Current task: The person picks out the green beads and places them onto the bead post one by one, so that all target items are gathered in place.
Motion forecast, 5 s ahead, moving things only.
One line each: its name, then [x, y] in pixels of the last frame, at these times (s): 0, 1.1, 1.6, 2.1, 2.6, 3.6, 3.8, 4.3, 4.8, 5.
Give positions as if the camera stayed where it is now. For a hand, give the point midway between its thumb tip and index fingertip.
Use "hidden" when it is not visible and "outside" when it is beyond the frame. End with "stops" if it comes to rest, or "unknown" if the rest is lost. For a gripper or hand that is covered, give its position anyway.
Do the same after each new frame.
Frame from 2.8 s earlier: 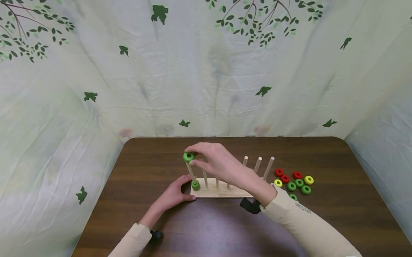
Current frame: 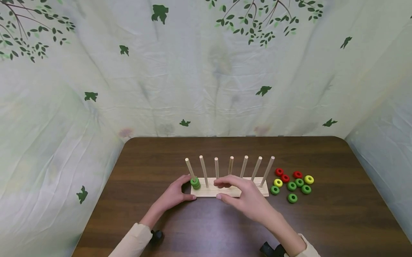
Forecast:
green ring bead: [292, 198] [292, 198] [292, 198] [292, 198] [292, 198] [289, 197] [285, 197] [273, 195] [264, 193] [260, 193]
right hand: [209, 190] [246, 204] [269, 202] [284, 198] [284, 197] [282, 196] [277, 196] [266, 195] [257, 194] [253, 193]

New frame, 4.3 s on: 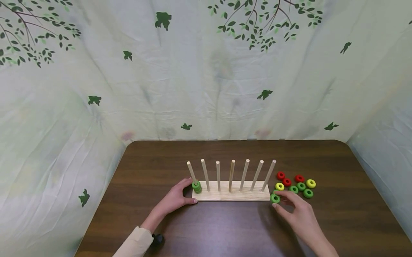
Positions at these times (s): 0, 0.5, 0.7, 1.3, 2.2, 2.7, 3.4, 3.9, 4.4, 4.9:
green ring bead: [275, 198] [265, 196] [262, 196] [247, 193] [227, 188] [214, 176] [196, 164] [191, 158] [189, 161] [189, 164]
right hand: [268, 199] [258, 198] [255, 197] [240, 196] [220, 189] [208, 178] [189, 165] [184, 160] [182, 163] [182, 166]

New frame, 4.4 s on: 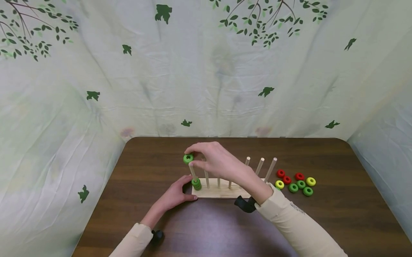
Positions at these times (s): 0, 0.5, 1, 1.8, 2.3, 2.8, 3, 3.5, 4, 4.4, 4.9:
green ring bead: [189, 158] [189, 161] [189, 162] [195, 179] stops
right hand: [182, 161] [182, 163] [182, 163] [185, 163] [194, 180] [207, 193] [212, 197] [225, 202] [239, 204] [253, 204] [273, 201]

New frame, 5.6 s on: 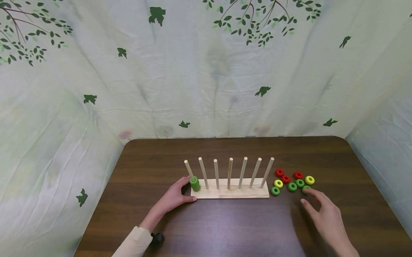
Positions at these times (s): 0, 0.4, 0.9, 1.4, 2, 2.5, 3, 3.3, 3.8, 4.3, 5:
green ring bead: [306, 189] [306, 189] [306, 190] [307, 190] [307, 191] [305, 197] [294, 198] [284, 195] [267, 192] [255, 190] [237, 189]
right hand: [296, 194] [298, 192] [300, 190] [300, 189] [300, 189] [299, 196] [287, 196] [278, 194] [262, 192] [249, 191] [231, 190]

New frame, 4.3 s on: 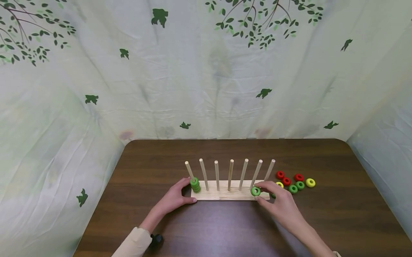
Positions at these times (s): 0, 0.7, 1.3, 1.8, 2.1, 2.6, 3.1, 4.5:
green ring bead: [256, 191] [238, 190] [220, 189] [207, 181] [201, 173] [195, 160] [187, 159] [187, 164]
right hand: [249, 193] [232, 192] [213, 191] [201, 183] [195, 175] [188, 161] [181, 161] [179, 165]

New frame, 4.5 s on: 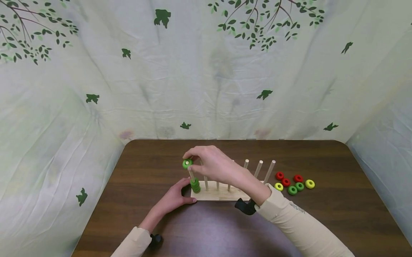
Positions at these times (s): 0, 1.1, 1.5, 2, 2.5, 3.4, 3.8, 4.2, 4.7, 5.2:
green ring bead: [187, 164] [193, 179] stops
right hand: [180, 165] [192, 179] [202, 186] [215, 193] [229, 195] [263, 196] [280, 192] [284, 189] [284, 189] [282, 191]

